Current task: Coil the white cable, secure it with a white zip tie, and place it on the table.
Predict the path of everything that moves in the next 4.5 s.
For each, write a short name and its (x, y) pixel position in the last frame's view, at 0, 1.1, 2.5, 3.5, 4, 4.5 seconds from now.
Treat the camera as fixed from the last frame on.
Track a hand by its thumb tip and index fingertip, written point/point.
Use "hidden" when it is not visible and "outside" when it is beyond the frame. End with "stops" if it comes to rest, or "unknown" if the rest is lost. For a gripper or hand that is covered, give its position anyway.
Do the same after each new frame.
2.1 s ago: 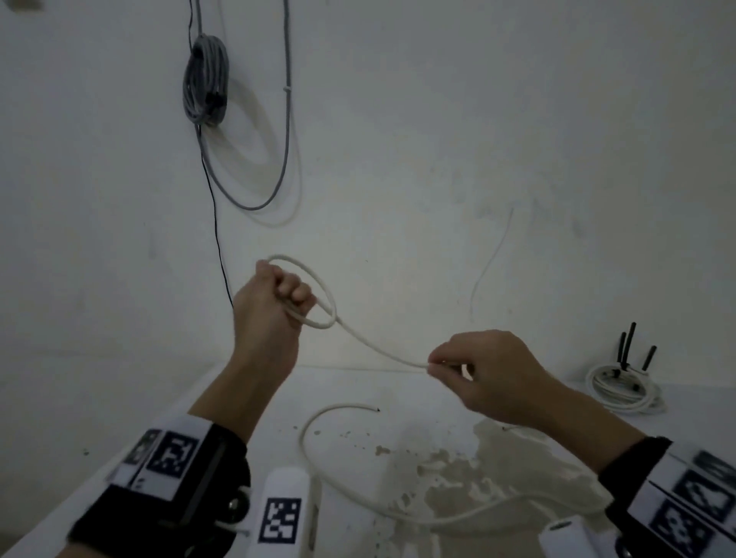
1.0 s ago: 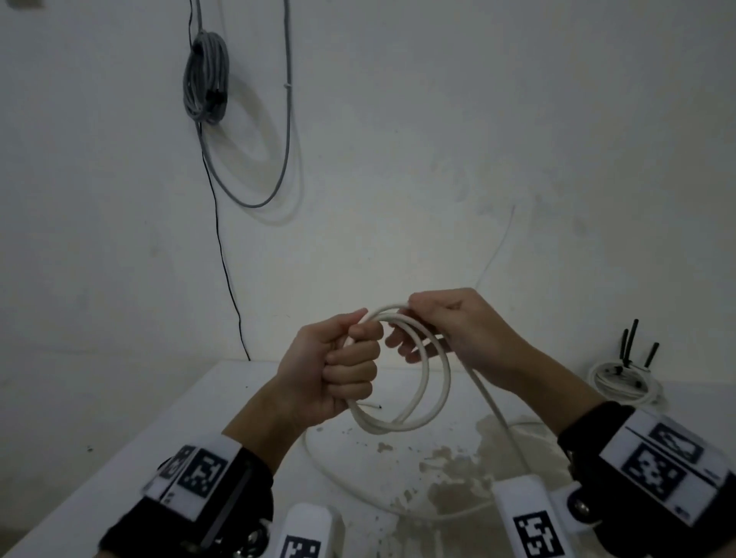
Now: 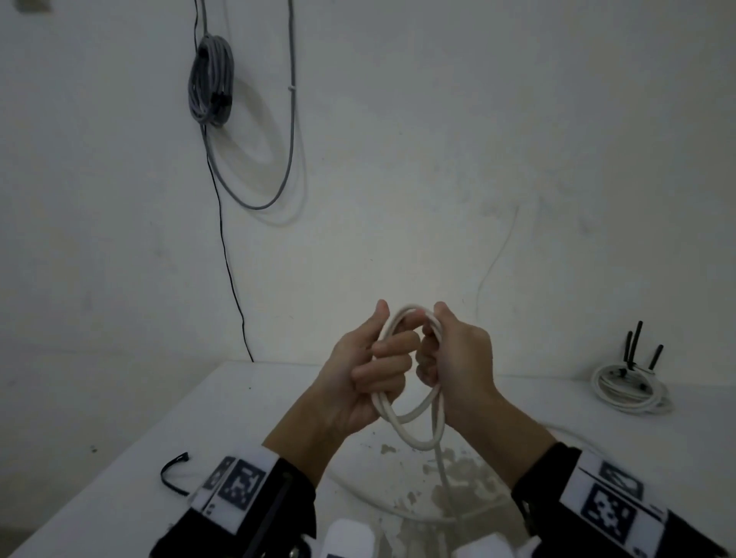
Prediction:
white cable: (409, 377) (402, 360) (403, 388) (326, 339) (418, 354) (387, 377)
left hand: (394, 299)/(438, 320) (360, 307)/(355, 345) (383, 325)/(395, 358) (274, 278)/(291, 289) (408, 344)/(393, 395) (339, 299)/(341, 343)
right hand: (434, 307)/(422, 335) (431, 311)/(413, 307) (406, 335)/(397, 346) (413, 397)/(391, 384) (396, 388)/(429, 336) (409, 301)/(380, 352)

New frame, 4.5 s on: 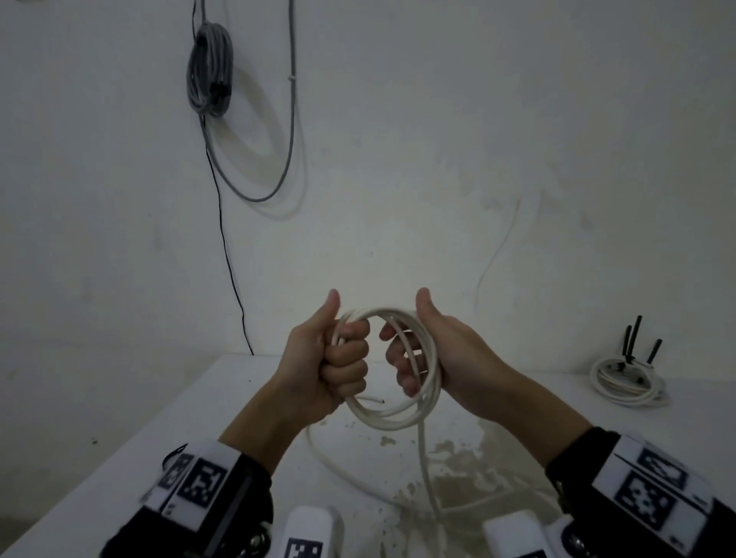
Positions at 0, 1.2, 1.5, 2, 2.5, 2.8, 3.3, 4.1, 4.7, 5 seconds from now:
white cable: (389, 368) (327, 306) (383, 372) (388, 369) (396, 382) (398, 384) (408, 364) (385, 413) (224, 465) (130, 502)
left hand: (341, 291)/(343, 334) (354, 311)/(359, 316) (370, 323)/(382, 364) (366, 323)/(382, 329) (391, 313)/(373, 351) (388, 316)/(393, 341) (349, 326)/(395, 352) (355, 345)/(380, 371) (208, 401)/(230, 421) (121, 432)/(141, 452)
right hand: (411, 292)/(381, 343) (395, 354)/(378, 354) (394, 336)/(379, 330) (404, 303)/(382, 333) (395, 316)/(380, 334) (406, 294)/(398, 342) (428, 290)/(441, 336) (392, 329)/(401, 369) (246, 386)/(239, 434) (230, 442)/(225, 449)

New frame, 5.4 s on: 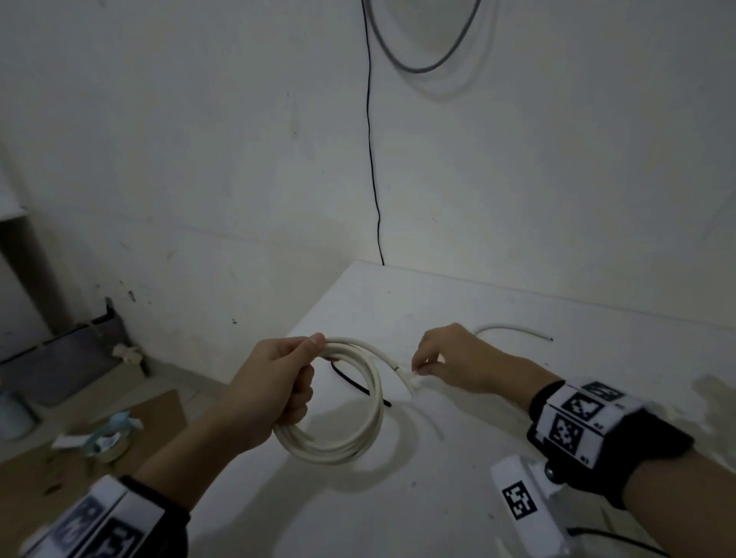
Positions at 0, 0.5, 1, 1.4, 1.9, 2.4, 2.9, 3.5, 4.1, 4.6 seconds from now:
white cable: (331, 403) (527, 412) (712, 450) (702, 454) (718, 427) (735, 435) (730, 410) outside outside outside
white zip tie: (428, 403) (569, 339) outside outside outside outside outside outside outside hidden
left hand: (318, 335)/(333, 358) (509, 325)/(522, 355) (705, 343)/(735, 399) (703, 346)/(711, 391) (667, 315)/(717, 359) (689, 316)/outside (668, 301)/(700, 330) (688, 302)/(697, 333) outside outside
right hand: (418, 369)/(413, 372) (551, 317)/(538, 318) (722, 351)/(718, 368) outside/(710, 375) (718, 329)/(671, 296) (706, 330)/(663, 303) outside/(720, 308) outside outside outside

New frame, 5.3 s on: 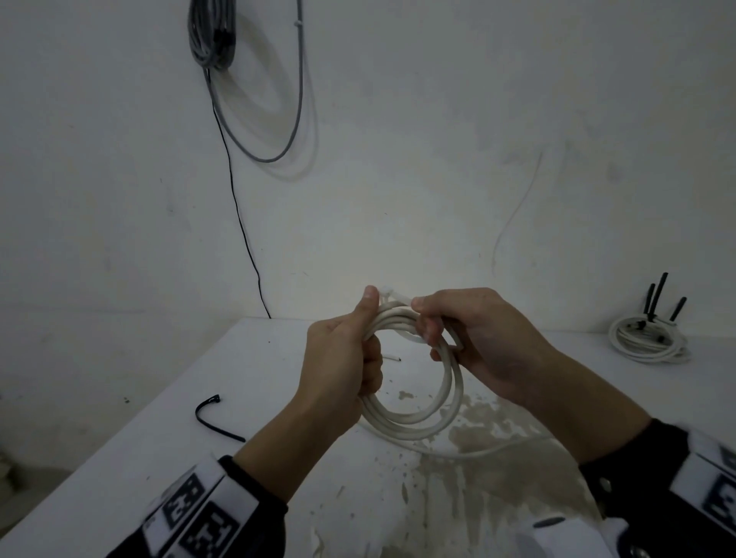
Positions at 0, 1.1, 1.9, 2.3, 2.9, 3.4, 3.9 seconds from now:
white cable: (412, 373) (415, 363) (390, 382) (407, 374) (406, 369) (392, 368) (408, 354)
white zip tie: (399, 300) (413, 307) (398, 348) (409, 356) (403, 341) (410, 285) (397, 291)
left hand: (376, 290)/(376, 340) (386, 292)/(375, 331) (392, 319)/(385, 364) (414, 343)/(424, 358) (415, 305)/(431, 303) (398, 306)/(409, 312) (371, 272)/(399, 288)
right hand: (412, 304)/(436, 336) (429, 280)/(418, 264) (413, 347)/(387, 324) (401, 330)/(399, 328) (409, 293)/(411, 306) (453, 247)/(443, 249) (436, 275)/(432, 319)

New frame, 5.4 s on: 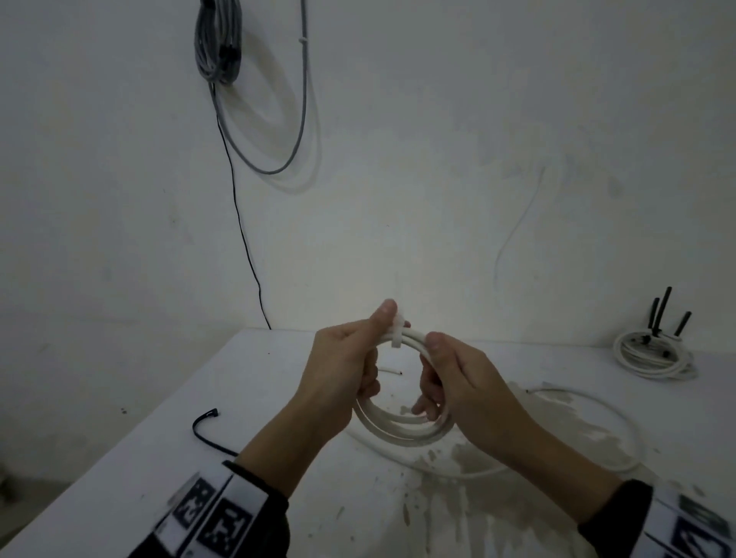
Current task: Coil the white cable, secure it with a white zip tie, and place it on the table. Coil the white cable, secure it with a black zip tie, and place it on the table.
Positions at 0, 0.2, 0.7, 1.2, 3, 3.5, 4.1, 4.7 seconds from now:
white cable: (404, 388) (401, 400) (409, 408) (432, 390) hidden (668, 331) stops
white cable: (471, 475) (471, 475) (471, 475) (471, 475) (471, 475) (471, 475) (452, 468) (527, 258)
white zip tie: (398, 329) (390, 348) (400, 347) (418, 332) hidden hidden hidden hidden
left hand: (394, 305)/(412, 329) (394, 327)/(404, 347) (402, 333)/(394, 347) (388, 312)/(416, 355) unknown
right hand: (425, 338)/(423, 381) (417, 325)/(396, 346) (399, 310)/(394, 320) (438, 300)/(444, 349) unknown

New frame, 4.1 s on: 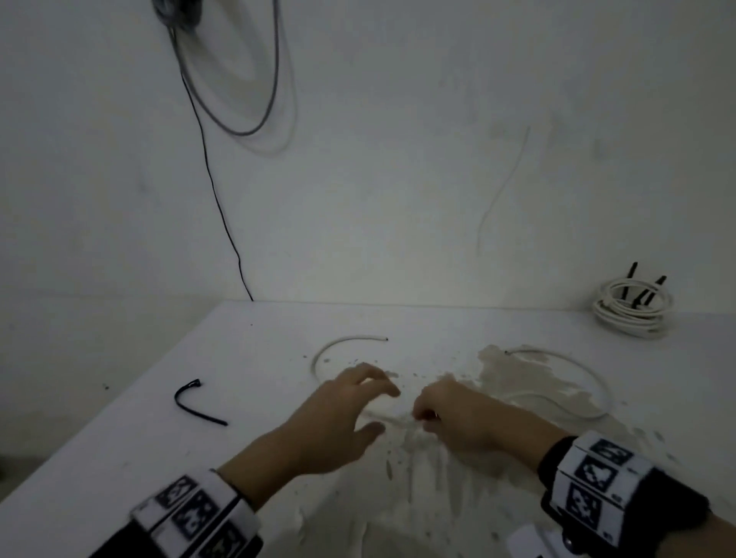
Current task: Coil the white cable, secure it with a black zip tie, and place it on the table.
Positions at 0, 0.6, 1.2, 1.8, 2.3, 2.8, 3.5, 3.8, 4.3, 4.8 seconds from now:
white cable: (431, 423) (508, 210) (456, 189) (411, 308) (422, 319) (407, 280) (429, 300) (432, 302) (408, 253) (344, 206)
left hand: (391, 422)/(405, 390) (346, 278)/(358, 284) (341, 270)/(362, 270) (404, 306)/(404, 287) (407, 296)/(409, 329) (354, 240)/(373, 258) (377, 249)/(402, 293) (399, 266)/(404, 291) (343, 243)/(335, 267) (263, 202)/(276, 230)
right hand: (423, 425)/(430, 432) (525, 232)/(510, 202) (435, 279)/(432, 265) (421, 304)/(404, 302) (406, 321)/(397, 292) (446, 256)/(422, 258) (431, 259)/(416, 275) (432, 259)/(414, 272) (442, 238)/(417, 270) (433, 287)/(421, 279)

